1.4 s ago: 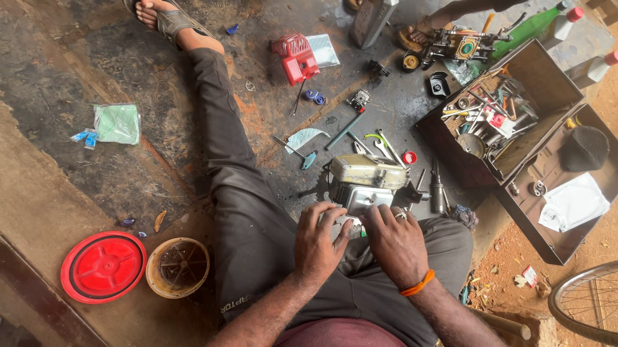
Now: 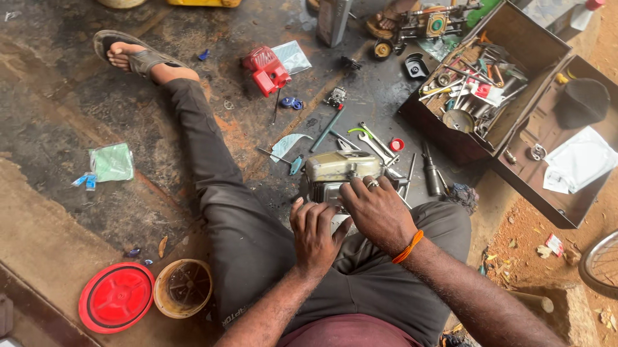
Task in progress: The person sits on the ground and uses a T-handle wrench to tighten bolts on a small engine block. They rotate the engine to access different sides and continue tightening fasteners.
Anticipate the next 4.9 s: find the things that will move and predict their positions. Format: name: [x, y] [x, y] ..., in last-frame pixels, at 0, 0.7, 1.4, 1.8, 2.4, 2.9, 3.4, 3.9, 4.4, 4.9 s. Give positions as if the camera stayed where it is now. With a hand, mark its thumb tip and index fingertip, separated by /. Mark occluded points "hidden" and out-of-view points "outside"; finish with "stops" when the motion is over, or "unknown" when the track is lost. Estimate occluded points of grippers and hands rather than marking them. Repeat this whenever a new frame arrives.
green-handled wrench driver: hidden hidden hidden hidden hidden hidden hidden hidden [475, 252] [425, 239]
left hand: [347, 217]/[336, 209] [348, 215]/[338, 208] [345, 212]/[340, 208] [344, 212]/[337, 206] [337, 217]/[333, 212] [343, 220]/[331, 216] [337, 217]/[338, 211] [336, 232]/[333, 155] [359, 219]/[325, 162] [373, 229]/[353, 195]
right hand: [349, 207]/[352, 192] [346, 202]/[356, 194] [345, 201]/[355, 194] [350, 203]/[353, 188] [335, 201]/[349, 201] [442, 244]/[483, 228] [368, 203]/[382, 196] [410, 196]/[412, 187] [470, 243]/[472, 226] [446, 256]/[445, 234]

